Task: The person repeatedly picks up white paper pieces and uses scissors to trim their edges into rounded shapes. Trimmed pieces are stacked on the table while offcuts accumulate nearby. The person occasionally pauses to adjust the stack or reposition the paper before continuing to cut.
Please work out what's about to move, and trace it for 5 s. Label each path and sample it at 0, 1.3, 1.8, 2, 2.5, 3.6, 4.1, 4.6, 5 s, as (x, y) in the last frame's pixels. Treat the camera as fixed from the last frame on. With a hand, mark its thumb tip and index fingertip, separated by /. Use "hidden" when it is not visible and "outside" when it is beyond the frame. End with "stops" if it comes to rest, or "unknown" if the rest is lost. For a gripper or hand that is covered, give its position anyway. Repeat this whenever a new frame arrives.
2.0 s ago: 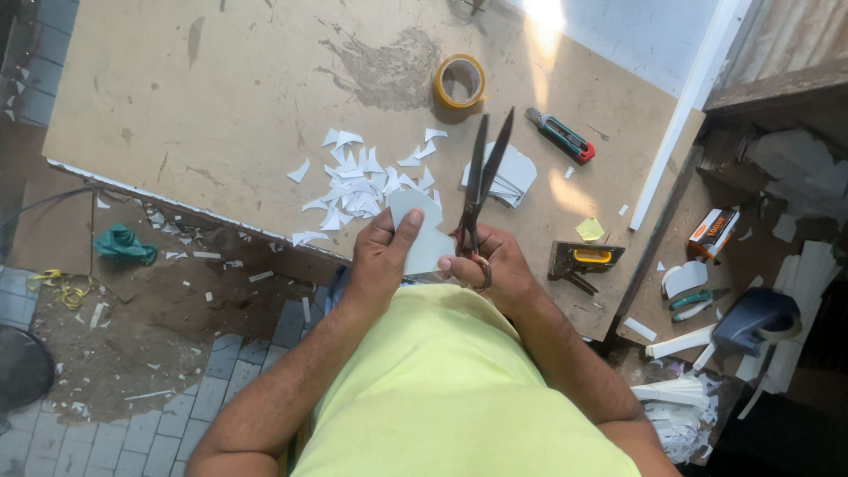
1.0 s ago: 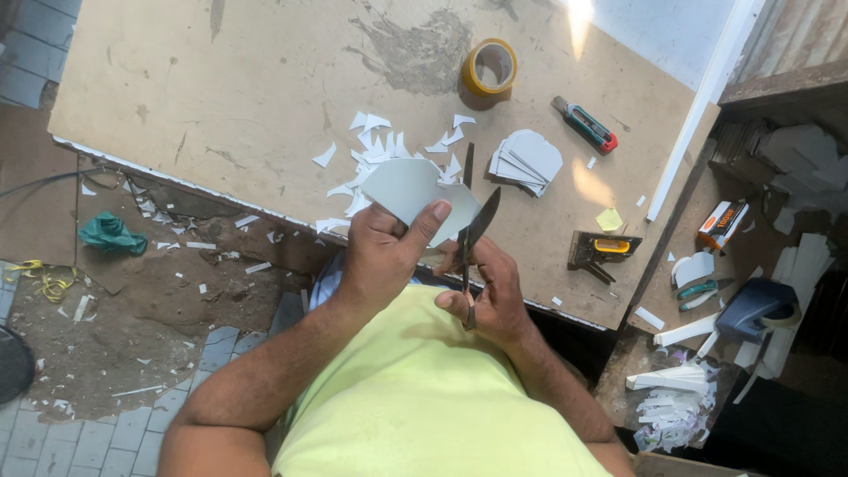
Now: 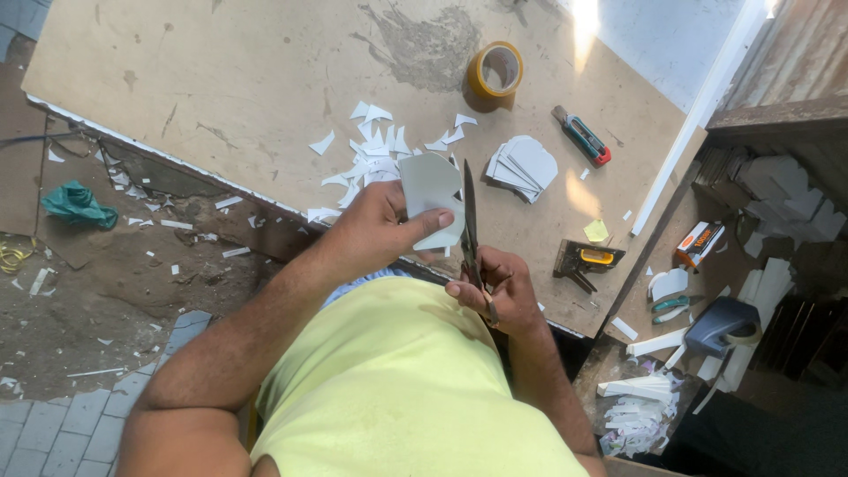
large metal scissors: (472, 244) (508, 250) (531, 236) stops
white paper piece: (432, 200) (428, 190) (564, 166) (531, 162) stops
stack of notched white papers: hidden (430, 225) (430, 225) (430, 225) (427, 223) (441, 214) (474, 216) (488, 214) (486, 223)
left hand: (447, 217)/(452, 216) (425, 207)/(427, 204) (411, 211)/(405, 193) (386, 220)/(375, 203) (400, 234)/(386, 212) (405, 250)/(430, 210) (422, 241)/(441, 222) (428, 235)/(447, 223) (437, 233)/(453, 236)
right hand: (451, 292)/(464, 286) (493, 260)/(506, 248) (575, 184)/(595, 160) (525, 197)/(552, 182) (440, 240)/(453, 219) (458, 249)/(473, 224) (477, 235)/(479, 225) (478, 235)/(481, 211) (476, 246)/(463, 220)

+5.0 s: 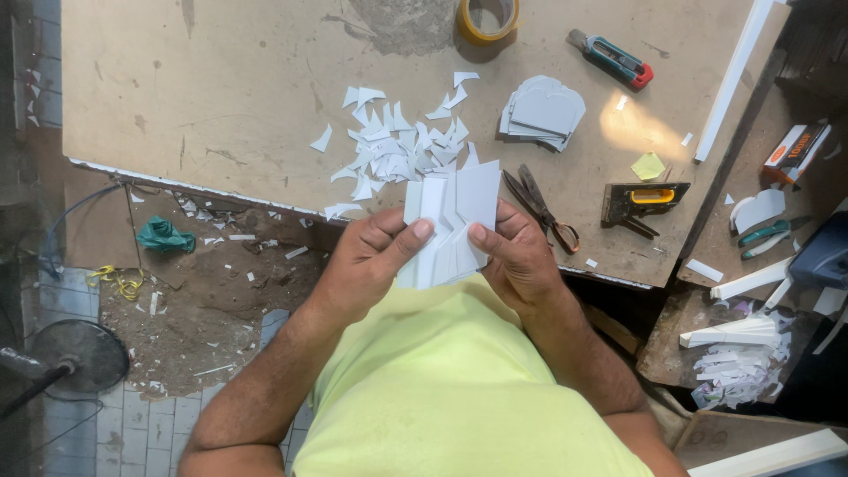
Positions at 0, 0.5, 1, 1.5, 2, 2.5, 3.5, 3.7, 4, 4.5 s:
stack of notched white papers: (448, 225) (485, 244) (453, 251) (449, 253) (437, 232) (443, 239) (460, 277) (471, 230) (455, 229) (469, 213)
left hand: (423, 228)/(446, 225) (408, 210)/(435, 215) (433, 233)/(457, 201) (430, 236)/(471, 237) (418, 219)/(458, 209) (427, 248)/(462, 236) (451, 242)/(483, 254) (436, 227)/(443, 214) (437, 237)/(442, 192) (442, 215)/(442, 187)
right hand: (477, 229)/(464, 200) (506, 261)/(520, 247) (452, 274)/(465, 197) (460, 266)/(483, 188) (551, 225)/(555, 202) (529, 219)/(514, 212) (487, 282)/(488, 230) (495, 243)/(500, 207) (467, 240)/(474, 195) (510, 204)/(501, 202)

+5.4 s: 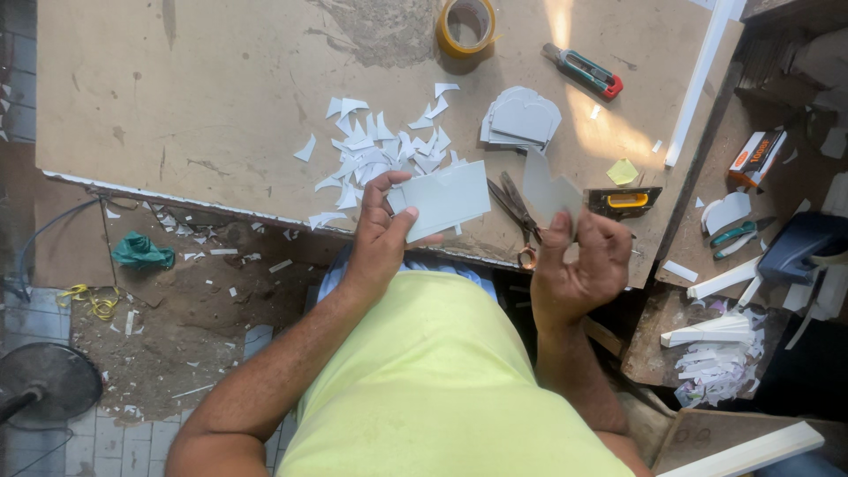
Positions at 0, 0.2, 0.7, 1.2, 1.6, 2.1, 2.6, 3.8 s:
stack of notched white papers: (441, 201) (455, 203) (444, 222) (430, 213) (432, 219) (437, 209) stops
left hand: (413, 210)/(407, 175) (423, 214)/(422, 185) (429, 230)/(426, 203) (411, 225)/(421, 204) (412, 225)/(423, 207) (424, 218)/(416, 193) (422, 218)/(416, 194) (424, 217)/(410, 189)
right hand: (555, 212)/(560, 205) (455, 248)/(463, 222) (454, 232)/(474, 181) (432, 230)/(438, 195) (446, 219)/(439, 204) (452, 218)/(461, 197) (457, 213)/(458, 204) (472, 213)/(476, 201)

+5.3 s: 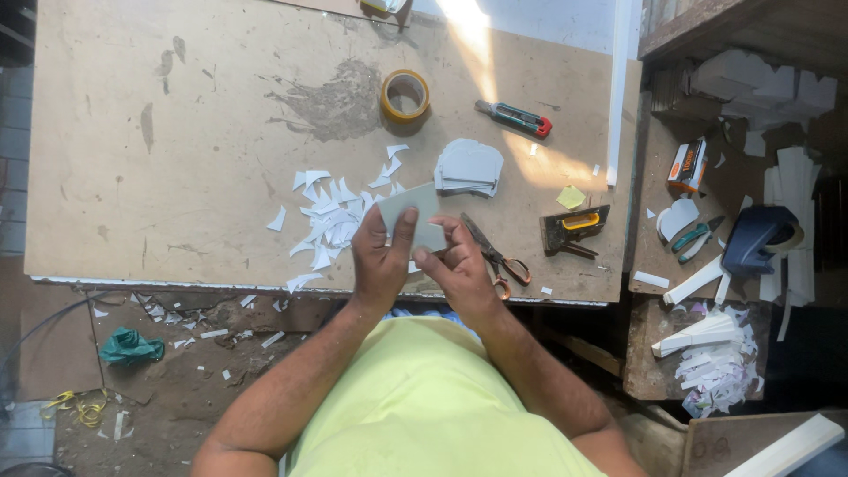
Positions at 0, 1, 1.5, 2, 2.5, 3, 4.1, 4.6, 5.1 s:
large metal scissors: (492, 256) (489, 256) (426, 282) (431, 280) (439, 290) (437, 284) (438, 229) (426, 262) (448, 248)
white paper piece: (412, 219) (394, 262) (414, 275) (411, 279) (411, 301) (410, 299) (414, 267) (386, 240) (393, 246)
left hand: (410, 215)/(414, 214) (376, 248)/(388, 245) (389, 259)/(398, 250) (387, 263)/(394, 254) (397, 282)/(412, 288) (401, 283)/(414, 292) (408, 281)/(417, 273) (387, 246)/(397, 250) (401, 249)/(403, 243)
right hand: (423, 254)/(430, 223) (485, 310)/(481, 303) (407, 355)/(402, 299) (416, 338)/(410, 317) (439, 341)/(428, 315) (435, 327)/(440, 313) (437, 285)/(435, 273) (436, 327)/(423, 276) (455, 297)/(452, 281)

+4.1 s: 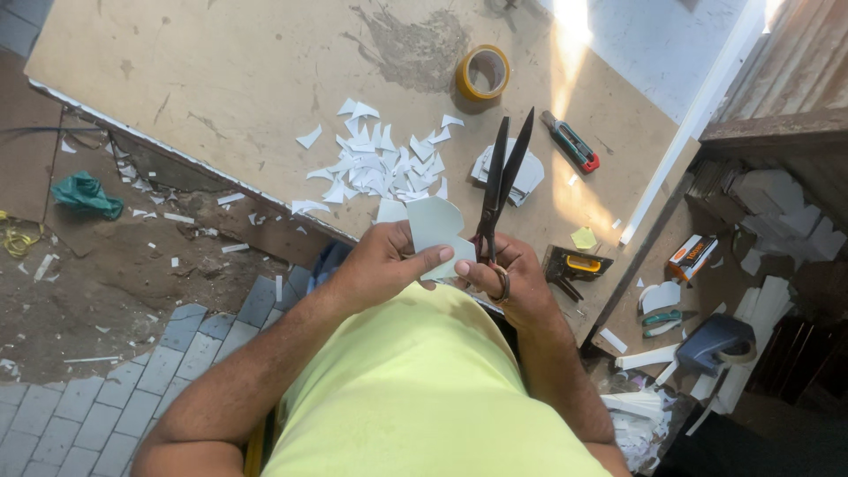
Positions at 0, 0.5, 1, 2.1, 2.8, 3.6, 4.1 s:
large metal scissors: (490, 212) (478, 240) (493, 234) (493, 256) (510, 251) (521, 261) (521, 261)
stack of notched white papers: (392, 212) (392, 212) (392, 212) (392, 212) (392, 212) (392, 212) (423, 227)
white paper piece: (439, 237) (430, 201) (435, 211) (451, 230) (403, 204) (515, 164) (515, 164)
left hand: (445, 250)/(453, 245) (451, 207)/(455, 215) (464, 216)/(465, 211) (465, 246)/(467, 237) (406, 214)/(411, 208) (376, 218)/(355, 199) (404, 234)/(376, 211)
right hand: (466, 265)/(463, 252) (465, 306)/(457, 250) (476, 283)/(476, 266) (487, 303)/(490, 282) (508, 281)/(524, 267) (505, 203)/(525, 179) (435, 230)/(446, 194)

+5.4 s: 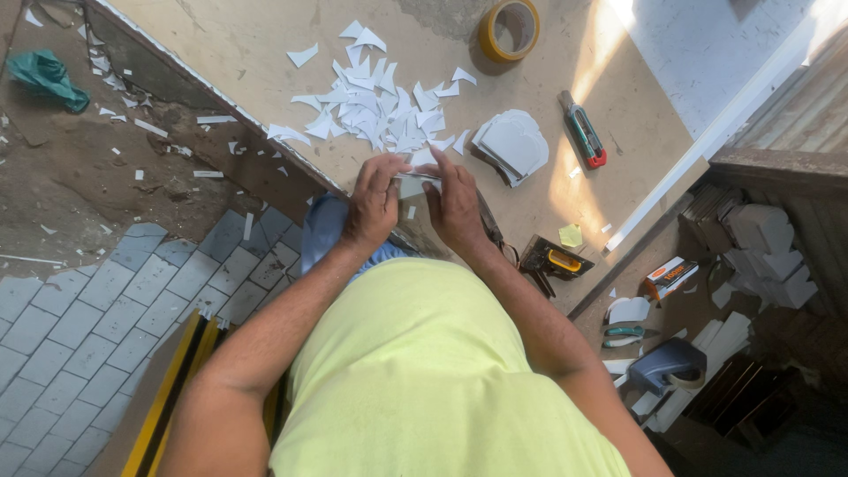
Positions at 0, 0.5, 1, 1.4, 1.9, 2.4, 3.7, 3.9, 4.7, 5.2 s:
large metal scissors: (498, 238) (498, 238) (498, 238) (498, 238) (498, 238) (498, 238) (483, 234) (477, 231) (473, 234) (454, 219)
white paper piece: hidden hidden (432, 155) (425, 184) (356, 140) (363, 159) (463, 222) (461, 222) (433, 242) (410, 222)
left hand: (393, 184)/(405, 165) (396, 184)/(408, 172) (428, 151)/(430, 143) (416, 161)/(436, 153) (348, 121)/(356, 111) (353, 144)/(362, 135) (472, 205)/(459, 197) (469, 202)/(455, 192) (454, 220)/(463, 215) (432, 204)/(440, 202)
right hand: (427, 185)/(431, 152) (431, 185)/(426, 175) (444, 184)/(444, 164) (461, 209)/(440, 211) (462, 179)/(457, 184) (493, 254)/(509, 243) (445, 289)/(452, 249) (451, 281)/(451, 264) (466, 277)/(478, 273) (452, 257)/(466, 256)

